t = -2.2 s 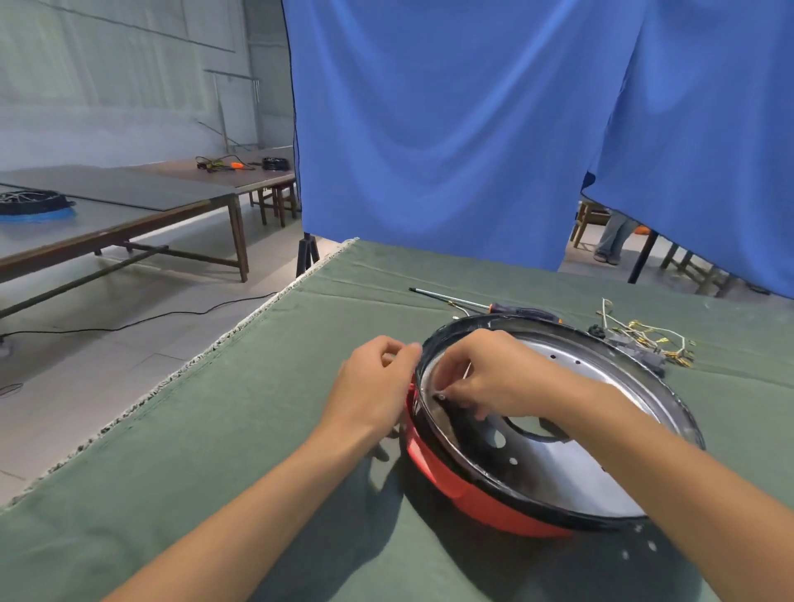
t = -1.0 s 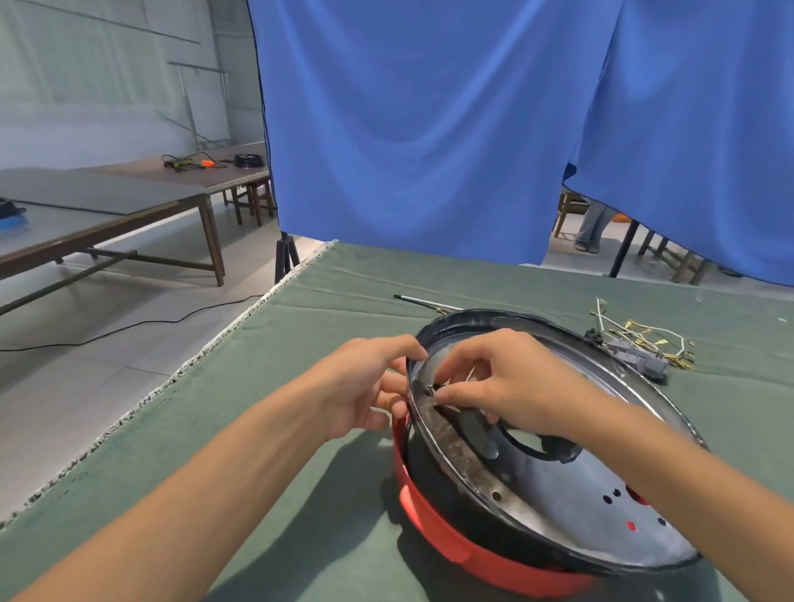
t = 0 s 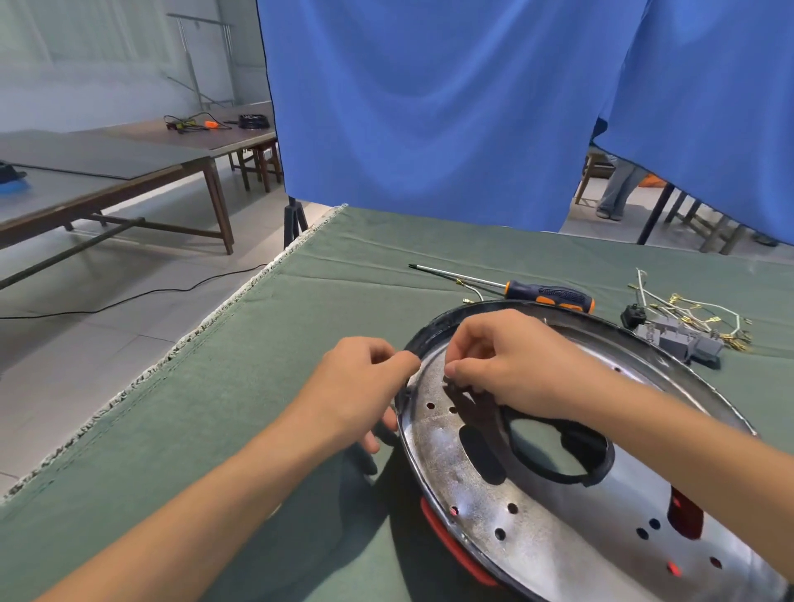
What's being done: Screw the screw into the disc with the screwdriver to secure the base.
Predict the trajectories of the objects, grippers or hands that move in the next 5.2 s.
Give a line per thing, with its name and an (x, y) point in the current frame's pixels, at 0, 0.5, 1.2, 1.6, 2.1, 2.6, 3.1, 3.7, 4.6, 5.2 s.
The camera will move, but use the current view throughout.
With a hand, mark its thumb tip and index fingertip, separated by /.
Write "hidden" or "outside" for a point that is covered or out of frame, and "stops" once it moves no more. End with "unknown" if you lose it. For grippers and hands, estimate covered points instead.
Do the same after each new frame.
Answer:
metal disc on red round base: (577, 459) (574, 461) (589, 463) (606, 452) (598, 451) (595, 449) (588, 452) (584, 452) (578, 453) (573, 446)
small silver screw: (447, 379) (440, 375) (451, 358) hidden hidden hidden hidden (448, 372) (434, 392) (422, 390)
left hand: (413, 359)/(407, 387) (413, 372)/(422, 405) (445, 366)/(452, 376) (462, 368)/(481, 388) (455, 331)/(490, 367) (457, 339)/(494, 358) (441, 360)/(474, 389) (437, 366)/(470, 402) (437, 369)/(468, 404) (435, 362)/(461, 409)
right hand: (443, 365)/(447, 370) (434, 354)/(438, 366) (451, 337)/(451, 347) (463, 340)/(463, 350) (451, 336)/(454, 340) (449, 330)/(457, 337) (442, 336)/(449, 343) (446, 365)/(444, 365) (428, 393)/(431, 394) (414, 390)/(417, 390)

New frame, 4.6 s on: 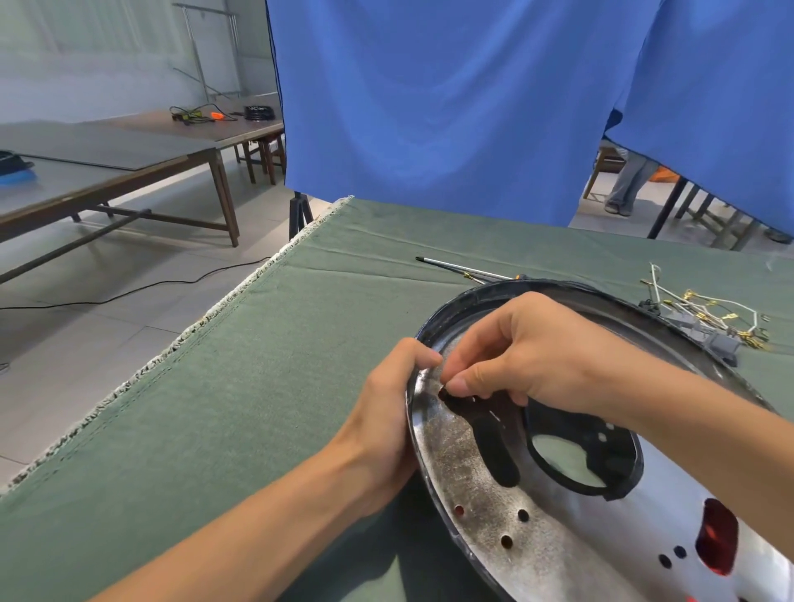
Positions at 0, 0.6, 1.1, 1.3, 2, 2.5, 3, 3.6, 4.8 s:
metal disc on red round base: (595, 453) (588, 446) (591, 447) (589, 443) (586, 437) (590, 464) (589, 453) (588, 464) (592, 464)
small silver screw: (443, 387) (431, 385) (442, 383) (438, 380) (440, 382) (451, 374) (453, 383) (440, 409) (432, 409)
left hand: (447, 364)/(479, 401) (444, 356)/(472, 406) (446, 358)/(471, 407) (446, 356)/(474, 404) (417, 334)/(420, 371) (429, 363)/(427, 375) (424, 363)/(427, 373) (415, 375)/(402, 389) (414, 372)/(406, 389)
right hand: (437, 389)/(440, 389) (423, 385)/(426, 385) (434, 374)/(440, 386) (434, 371)/(442, 388) (440, 379)/(448, 388) (447, 364)/(457, 377) (448, 374)/(450, 382) (434, 398)/(442, 407) (424, 405)/(446, 403)

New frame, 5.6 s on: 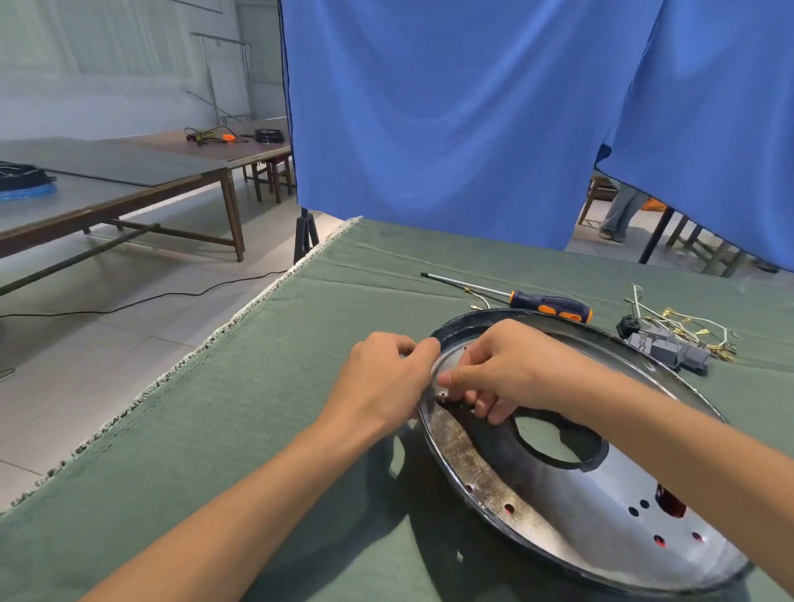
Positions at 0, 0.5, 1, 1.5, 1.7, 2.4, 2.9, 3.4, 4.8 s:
metal disc on red round base: (573, 447) (568, 431) (564, 427) (563, 431) (563, 427) (572, 436) (573, 434) (572, 435) (567, 424)
navy and orange screwdriver: (512, 297) (514, 294) (503, 260) (543, 238) (579, 202) (579, 234) (573, 238) (578, 237) (499, 222)
left hand: (435, 336)/(403, 380) (466, 302)/(468, 317) (477, 317)/(477, 321) (471, 302)/(458, 313) (445, 304)/(445, 317) (430, 346)/(428, 375) (427, 349)/(430, 377) stops
right hand: (430, 379)/(448, 398) (530, 287)/(535, 292) (519, 267)/(527, 264) (588, 184)/(619, 191) (668, 105)/(682, 133) (629, 89)/(651, 110) (620, 100)/(642, 119) (625, 94)/(652, 114) (456, 31)/(508, 87)

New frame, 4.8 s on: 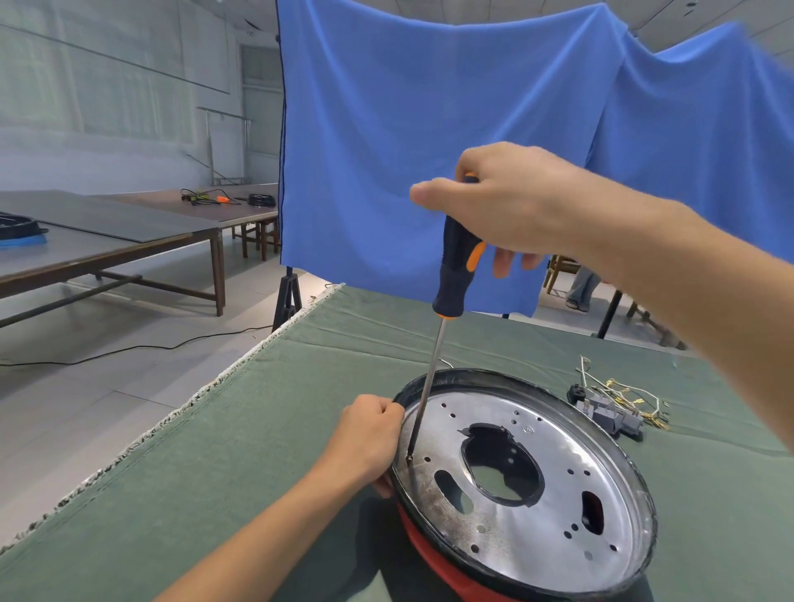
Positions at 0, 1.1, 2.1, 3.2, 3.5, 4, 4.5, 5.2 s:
right hand: (417, 190)/(454, 222) (426, 223)/(448, 220) (430, 232)/(448, 231) (437, 235)/(457, 243) (434, 230)/(462, 239) (438, 230)/(465, 239) (430, 241)/(457, 244) (425, 236)/(479, 251)

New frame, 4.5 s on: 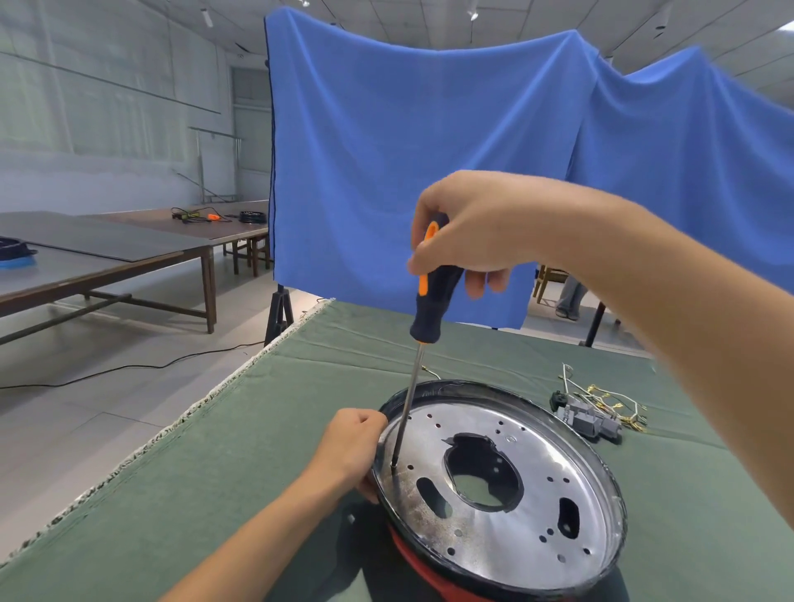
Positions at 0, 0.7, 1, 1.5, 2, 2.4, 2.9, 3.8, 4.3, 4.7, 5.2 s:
metal disc on red round base: (494, 488) (494, 486) (494, 487) (493, 487) (493, 487) (487, 475) (458, 437) (446, 435) (391, 398) (384, 406) (395, 426)
navy and orange screwdriver: (423, 341) (426, 339) (435, 341) (426, 341) (469, 291) (465, 374) (501, 366) (567, 384) (554, 407) (515, 429) (549, 426)
small silver screw: (393, 468) (394, 469) (394, 469) (392, 468) (335, 410) stops
small silver screw: hidden hidden hidden hidden hidden hidden hidden hidden (511, 467) (502, 465) (492, 428)
left hand: (380, 420)/(377, 442) (380, 421)/(378, 440) (381, 421)/(378, 441) (380, 420)/(378, 443) (387, 447)/(384, 472) (379, 426)/(388, 442) (360, 402)/(374, 404) (499, 422)/(478, 416) (430, 360)/(423, 360) (433, 381)/(434, 366) (447, 421)/(447, 400)
right hand: (405, 260)/(430, 263) (401, 256)/(451, 269) (417, 252)/(461, 266) (407, 250)/(456, 260) (509, 216)/(543, 237) (504, 383)/(524, 369) (497, 388)/(518, 400) (529, 400)/(537, 412) (525, 428)/(532, 432) (499, 465)/(515, 469) (528, 457)/(535, 460)

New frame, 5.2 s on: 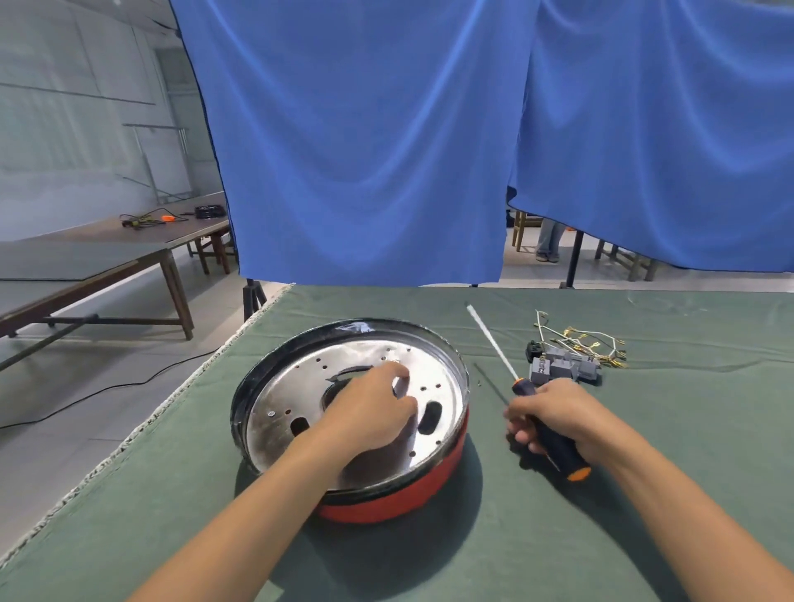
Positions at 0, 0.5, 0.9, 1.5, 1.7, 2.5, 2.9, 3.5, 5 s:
metal disc on red round base: (352, 415) (365, 414) (365, 414) (365, 414) (365, 414) (365, 414) (365, 414) (369, 417) (395, 336)
navy and orange screwdriver: (521, 382) (479, 317) (459, 304) (446, 344) (449, 346) (461, 347) (450, 359) (458, 347) (481, 338)
small silver screw: (460, 397) (440, 358) (423, 323) (310, 303) (311, 303) (322, 303) (324, 291) (362, 255) (369, 235)
left hand: (411, 397)/(411, 374) (417, 343)/(426, 358) (425, 325)/(440, 340) (322, 305)/(333, 302) (317, 303)/(329, 301) (325, 302)/(337, 305) (327, 294)/(351, 301) (277, 376)/(269, 409) (324, 345)/(338, 352)
right hand: (504, 418)/(510, 421) (437, 343)/(447, 351) (421, 321)/(432, 340) (434, 343)/(455, 363) (434, 346)/(463, 364) (439, 351)/(488, 374) (439, 348)/(447, 391) (447, 380)/(464, 358) (483, 368)/(481, 353)

